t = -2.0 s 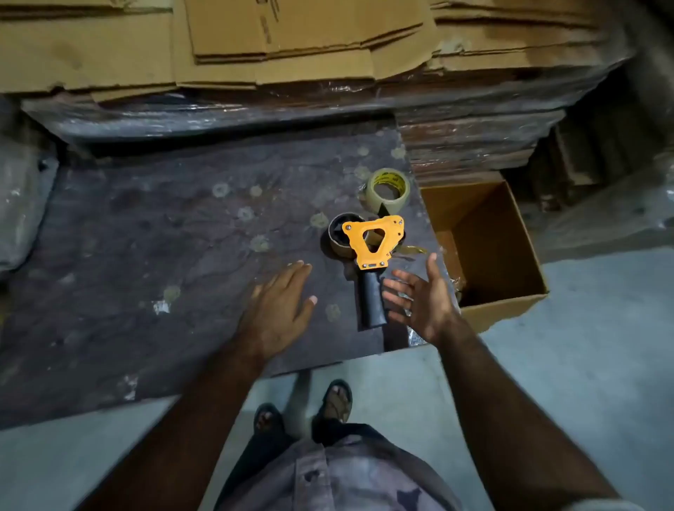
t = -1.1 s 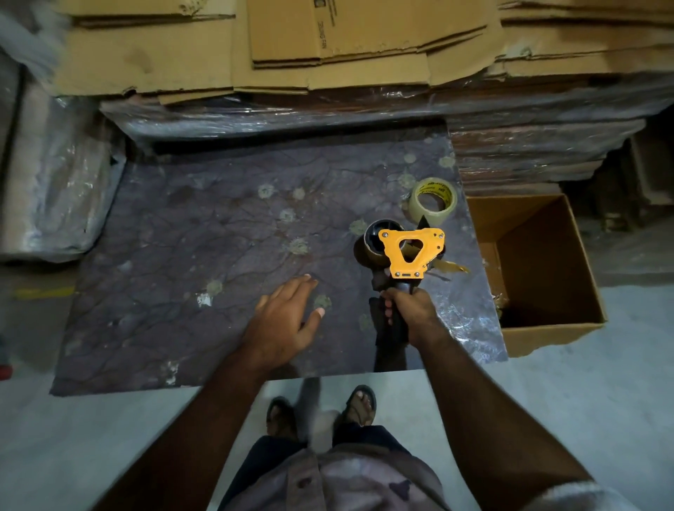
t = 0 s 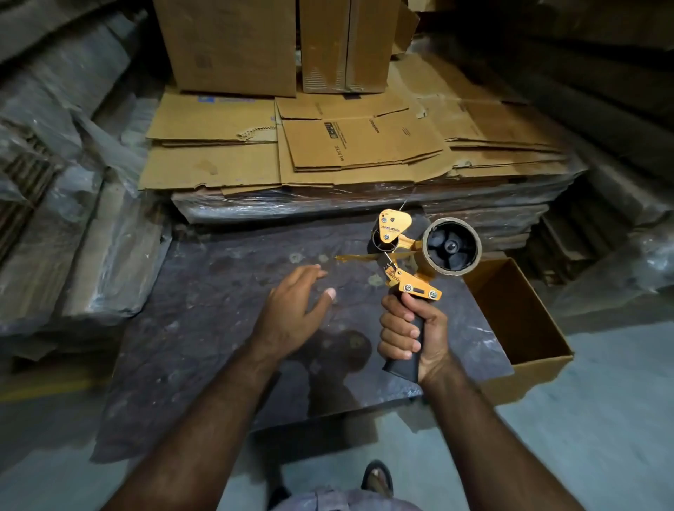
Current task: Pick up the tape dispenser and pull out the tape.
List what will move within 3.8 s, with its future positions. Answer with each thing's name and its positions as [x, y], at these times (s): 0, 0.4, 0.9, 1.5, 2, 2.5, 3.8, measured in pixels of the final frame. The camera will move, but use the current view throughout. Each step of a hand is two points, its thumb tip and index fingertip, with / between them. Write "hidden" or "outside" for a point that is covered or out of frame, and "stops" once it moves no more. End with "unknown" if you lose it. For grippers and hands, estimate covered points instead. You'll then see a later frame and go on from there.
orange and black tape dispenser: [409, 281] [416, 288] [422, 261] [424, 247] [438, 235] [443, 235] [389, 229]
brown tape roll: [451, 247] [456, 245] [444, 221] [446, 205] [457, 196] [460, 198] [405, 191]
left hand: [330, 290]/[325, 273] [364, 276]/[352, 255] [364, 248]/[363, 249] [370, 233]/[365, 232] [366, 229]/[368, 225] [420, 229]/[414, 211] [330, 235]/[325, 237]
right hand: [387, 297]/[399, 316] [394, 308]/[408, 325] [409, 281]/[414, 295] [411, 268]/[419, 276] [421, 257]/[440, 263] [425, 255]/[443, 262] [372, 251]/[390, 256]

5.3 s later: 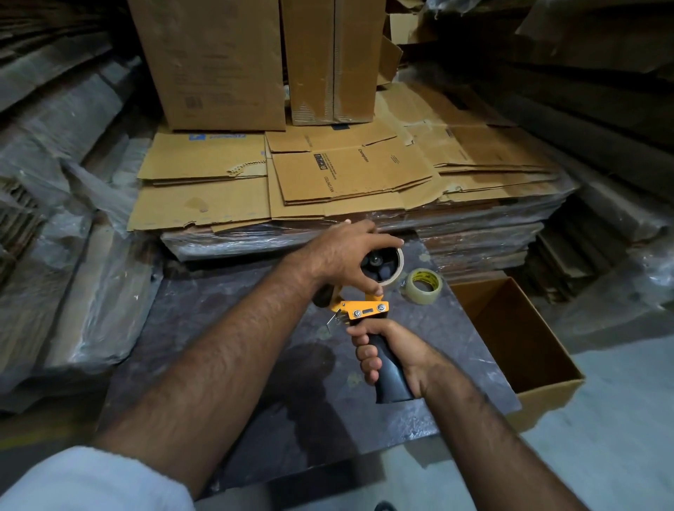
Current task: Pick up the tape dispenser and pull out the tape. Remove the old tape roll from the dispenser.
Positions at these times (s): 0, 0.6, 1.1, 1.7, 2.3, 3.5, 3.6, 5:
orange and black tape dispenser: [361, 309] [378, 361] [364, 366] [371, 362] [365, 368] stops
brown tape roll: [380, 264] [391, 330] [373, 335] [373, 334] [374, 337] [375, 337] [376, 337] [393, 275]
left hand: [383, 290]/[401, 236] [332, 340]/[338, 316] [328, 386]/[329, 363] [346, 357]/[344, 341] [365, 324]/[361, 309] [363, 329]/[356, 324] [364, 329]/[357, 324] [375, 281]/[365, 265]
right hand: [347, 335]/[366, 341] [370, 382]/[384, 385] [356, 384]/[368, 388] [388, 362]/[382, 374] [379, 341]/[384, 338] [385, 338]/[389, 332] [387, 337]/[390, 333] [385, 288]/[402, 255]

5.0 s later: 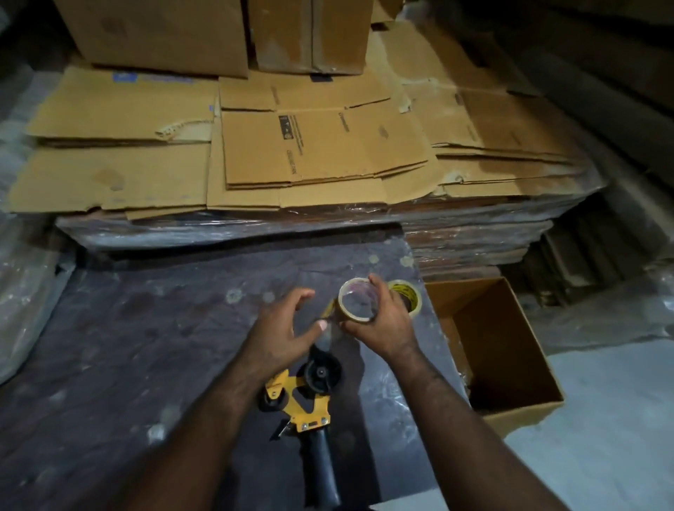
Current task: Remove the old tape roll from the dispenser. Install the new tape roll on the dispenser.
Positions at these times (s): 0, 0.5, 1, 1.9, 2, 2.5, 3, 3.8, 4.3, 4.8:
brown tape roll: [358, 300] [336, 275] stops
clear tape roll: [404, 298] [404, 298] [398, 301] [281, 373] [281, 380] [304, 375] [331, 366] [322, 366] stops
left hand: [325, 322]/[317, 294] [334, 344]/[325, 326] [366, 336]/[354, 320] [231, 382]/[230, 384] [228, 385]/[225, 390] [256, 401]/[251, 374] [288, 395]/[280, 396] [292, 391]/[287, 400] [324, 392]/[303, 342] [321, 388]/[295, 342]
right hand: [342, 323]/[372, 275] [333, 287]/[355, 254] [395, 323]/[390, 312] [257, 420]/[275, 380] [253, 428]/[274, 392] [279, 437]/[299, 395] [319, 419]/[350, 332] [327, 401]/[331, 336] [321, 396]/[331, 335] [329, 395]/[331, 333]

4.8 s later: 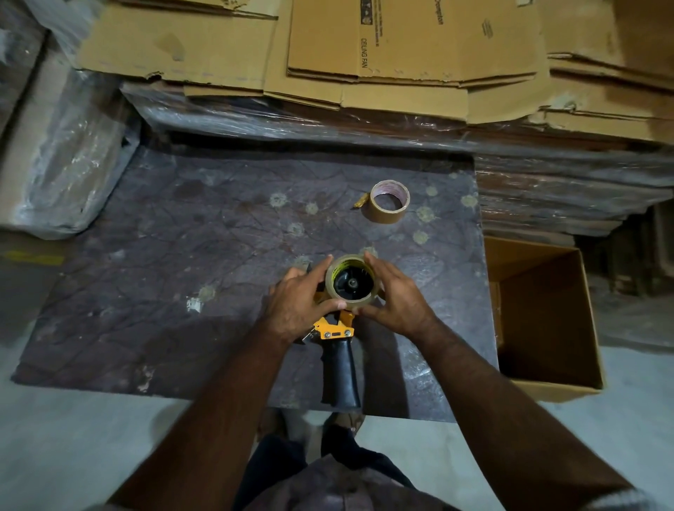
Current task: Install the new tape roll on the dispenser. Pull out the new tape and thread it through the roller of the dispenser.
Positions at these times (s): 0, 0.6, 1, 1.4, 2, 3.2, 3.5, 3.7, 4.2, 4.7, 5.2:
orange and black tape dispenser: [335, 330] [335, 330] [335, 330] [335, 330] [335, 330] [335, 330] [343, 315] [345, 316] [344, 317] [344, 317] [352, 277]
clear tape roll: [352, 281] [353, 281] [352, 281] [352, 284] [352, 292] [352, 275] [352, 274] [361, 278] [361, 281] [362, 281] [373, 233]
left hand: [346, 301]/[329, 253] [349, 298]/[332, 261] [347, 296]/[331, 264] [349, 305]/[339, 249] [338, 307]/[340, 263] [327, 303]/[314, 258] [306, 321]/[300, 284] [303, 323]/[306, 281] [304, 324]/[307, 279] [303, 317]/[311, 271] [337, 249]/[338, 196]
right hand: [353, 309]/[368, 252] [353, 308]/[373, 256] [348, 307]/[373, 258] [352, 305]/[368, 251] [358, 315]/[364, 264] [360, 292]/[382, 265] [436, 283]/[381, 302] [411, 299]/[364, 340] [384, 310]/[325, 340] [357, 333]/[333, 340] [363, 297]/[344, 308]

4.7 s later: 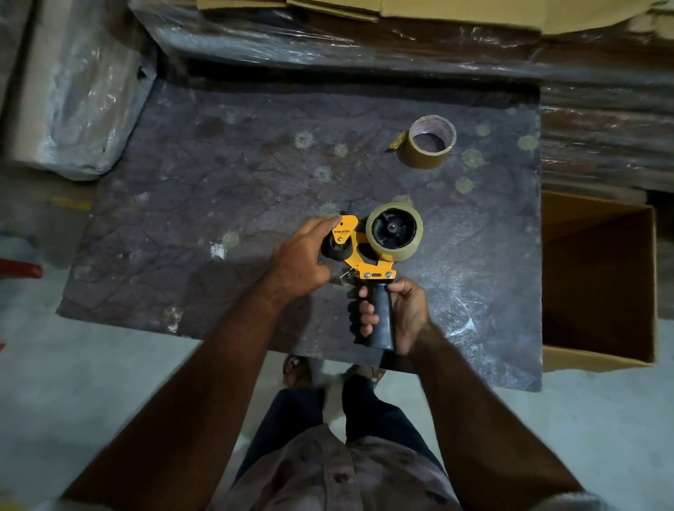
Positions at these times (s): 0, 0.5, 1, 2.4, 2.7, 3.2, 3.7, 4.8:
orange and black tape dispenser: [372, 270] [380, 230] [180, 224] outside [55, 293] [74, 317] [66, 339] [113, 390]
clear tape roll: [394, 231] [411, 172] [381, 130] [342, 163] [389, 163] [393, 175] [394, 187] [395, 243]
left hand: [328, 268]/[337, 219] [368, 192]/[372, 126] [336, 117]/[334, 118] [265, 187]/[254, 185] [255, 181]/[242, 183] [251, 189]/[240, 186] [230, 167]/[224, 162] [267, 147]/[246, 132]
right hand: [385, 287]/[359, 293] [395, 248]/[373, 258] [342, 229]/[318, 239] [275, 246]/[271, 265] [316, 243]/[310, 259] [323, 257]/[317, 274] [322, 270]/[316, 288] [324, 317]/[306, 333]

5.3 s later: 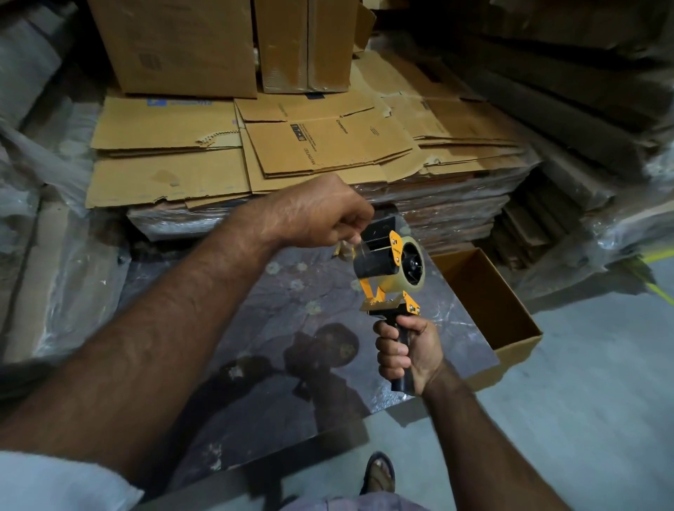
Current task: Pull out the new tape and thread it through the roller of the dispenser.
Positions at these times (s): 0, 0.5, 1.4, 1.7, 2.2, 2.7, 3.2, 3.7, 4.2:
orange and black tape dispenser: [392, 299] [371, 302] [382, 300] [377, 300] [377, 318] [400, 293] [404, 298] [410, 294] [439, 303]
clear tape roll: [405, 264] [382, 270] [398, 270] [392, 268] [390, 278] [386, 255] [372, 317] [377, 309] [436, 265]
left hand: [360, 235]/[357, 234] [354, 237]/[349, 229] [371, 316]/[362, 235] [359, 305]/[352, 238] [341, 262]/[339, 260] [322, 225]/[330, 244] [356, 251]/[359, 265] [353, 261]/[354, 276] [369, 305]/[375, 276]
right hand: [385, 322]/[380, 333] [366, 329]/[361, 340] [375, 322]/[371, 333] [373, 323]/[369, 336] [374, 342]/[374, 356] [401, 320]/[403, 319] [442, 311]/[435, 292] [428, 321]/[434, 308] [432, 330]/[442, 330]

